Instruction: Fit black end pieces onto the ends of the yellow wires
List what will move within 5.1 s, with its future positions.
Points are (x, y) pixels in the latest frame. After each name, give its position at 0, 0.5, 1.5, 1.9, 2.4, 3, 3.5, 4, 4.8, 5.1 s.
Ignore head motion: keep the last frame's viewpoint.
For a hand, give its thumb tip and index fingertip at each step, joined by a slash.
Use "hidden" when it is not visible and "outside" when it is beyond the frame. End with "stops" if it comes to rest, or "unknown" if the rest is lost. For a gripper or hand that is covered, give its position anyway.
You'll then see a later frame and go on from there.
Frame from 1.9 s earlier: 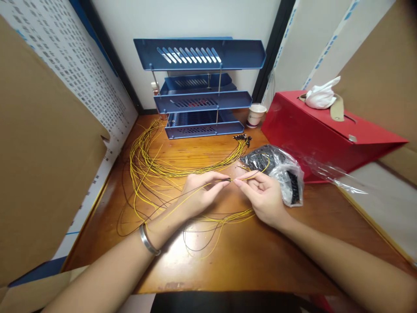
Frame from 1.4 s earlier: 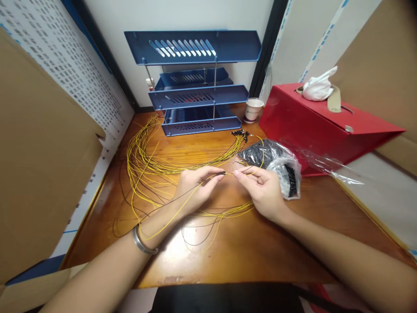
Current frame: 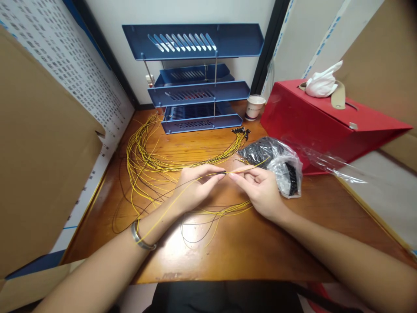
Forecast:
yellow and black wire pair: (186, 188) (184, 191) (192, 193) (198, 203) (203, 203) (205, 203) stops

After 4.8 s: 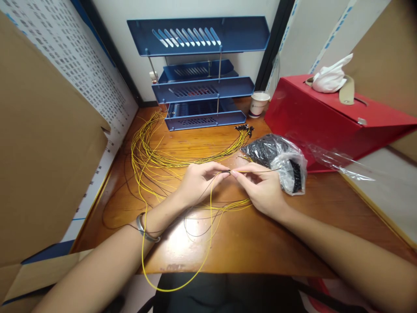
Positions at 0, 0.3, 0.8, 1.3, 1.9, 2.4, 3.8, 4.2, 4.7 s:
yellow and black wire pair: (211, 197) (210, 196) (210, 196) (209, 197) (173, 151) (174, 143) (196, 194) stops
small black end piece: (227, 171) (227, 170) (228, 171) (230, 170) (225, 182) (231, 174) (228, 168) (229, 169) (230, 171)
left hand: (229, 175)/(230, 173) (229, 174)/(229, 172) (228, 174)/(230, 172) (228, 172)/(232, 171) (210, 148)/(217, 177) (235, 176)/(229, 176) (231, 169)/(225, 170) (232, 170)/(225, 171) (233, 171)/(229, 174)
right hand: (234, 172)/(231, 174) (235, 171)/(233, 175) (234, 172)/(232, 175) (230, 175)/(230, 171) (228, 185)/(230, 184) (231, 176)/(231, 173) stops

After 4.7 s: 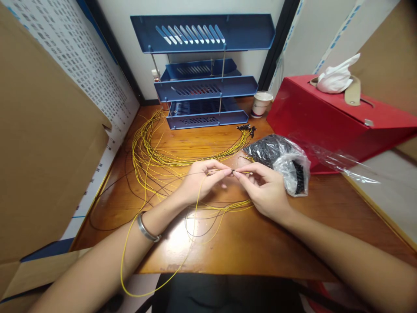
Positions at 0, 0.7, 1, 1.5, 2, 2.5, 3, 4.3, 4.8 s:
yellow and black wire pair: (199, 193) (196, 191) (194, 191) (194, 192) (193, 192) (191, 192) (182, 192) (170, 155) (186, 187)
small black end piece: (233, 171) (235, 172) (236, 169) (237, 169) (236, 170) (236, 172) hidden hidden (247, 161)
left hand: (236, 171)/(231, 174) (234, 167)/(232, 178) (233, 166)/(229, 173) (231, 170)/(229, 174) (232, 171)/(231, 173) (232, 173)/(231, 176) (214, 145)/(214, 164) unknown
right hand: (236, 174)/(235, 174) (234, 176)/(235, 175) (236, 172)/(237, 170) (235, 173)/(237, 171) (234, 174)/(235, 172) (234, 177)/(232, 171) (227, 204)/(228, 206) (244, 233)/(245, 234) (247, 157)/(245, 157)

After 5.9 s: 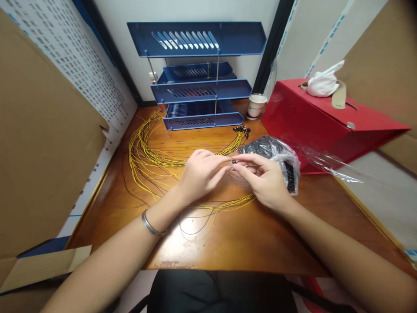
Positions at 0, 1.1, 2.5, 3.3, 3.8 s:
yellow and black wire pair: (171, 174) (169, 173) (176, 175) (167, 166) hidden
small black end piece: (235, 162) (230, 167) (252, 151) (240, 131) hidden
left hand: (229, 167)/(230, 160) (222, 169)/(227, 169) (233, 179)/(234, 178) (211, 163)/(213, 158) (212, 166)/(210, 161)
right hand: (233, 166)/(230, 160) (232, 170)/(225, 164) (252, 148)/(255, 144) (242, 133)/(240, 134) (238, 151)/(236, 152)

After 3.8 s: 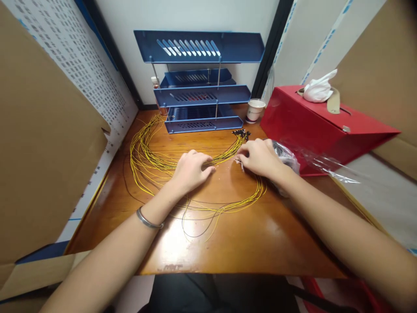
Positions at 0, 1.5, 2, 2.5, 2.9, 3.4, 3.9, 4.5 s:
yellow wire: hidden (228, 167) (229, 168) (227, 170) (228, 169) (236, 179) (242, 181) (223, 190)
left hand: (214, 168)/(211, 163) (225, 169)/(231, 166) (225, 170)/(230, 169) (224, 171)/(225, 174) (226, 170)/(224, 168) (250, 193)/(260, 183) (246, 183)/(240, 196) (235, 170)/(232, 185)
right hand: (239, 153)/(237, 154) (234, 168)/(232, 169) (236, 171)/(233, 171) (233, 173)/(230, 174) (234, 170)/(233, 174) (233, 169)/(233, 171) (263, 139)/(262, 143) (233, 165)/(224, 165)

